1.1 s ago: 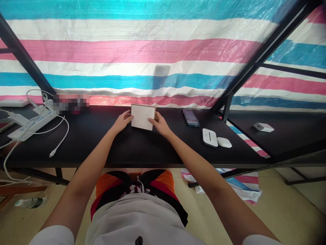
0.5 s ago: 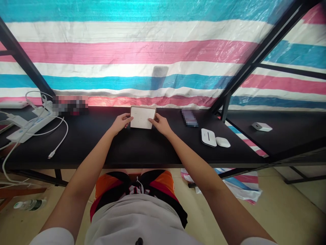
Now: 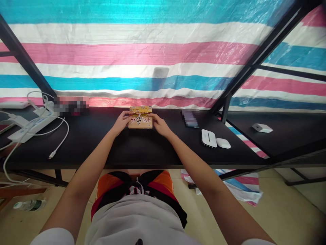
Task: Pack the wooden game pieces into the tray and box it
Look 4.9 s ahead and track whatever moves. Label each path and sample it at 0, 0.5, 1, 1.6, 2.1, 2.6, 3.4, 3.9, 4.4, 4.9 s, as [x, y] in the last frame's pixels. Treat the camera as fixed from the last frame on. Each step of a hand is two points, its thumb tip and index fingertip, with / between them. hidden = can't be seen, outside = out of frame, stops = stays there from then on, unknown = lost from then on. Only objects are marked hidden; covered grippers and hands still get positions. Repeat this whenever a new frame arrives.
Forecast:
yellow printed game box: [141, 118] [142, 119] [146, 132] [139, 117] [141, 115] [144, 119] [142, 115] [140, 116] [143, 115] [146, 122]
left hand: [133, 117]/[131, 113] [133, 116]/[134, 116] [140, 124]/[141, 125] [134, 115]/[133, 117] [136, 117]/[135, 116] [134, 117]/[136, 123] [128, 113]/[132, 114] [133, 117]/[127, 107] [141, 122]/[141, 112] [143, 122]/[143, 117]

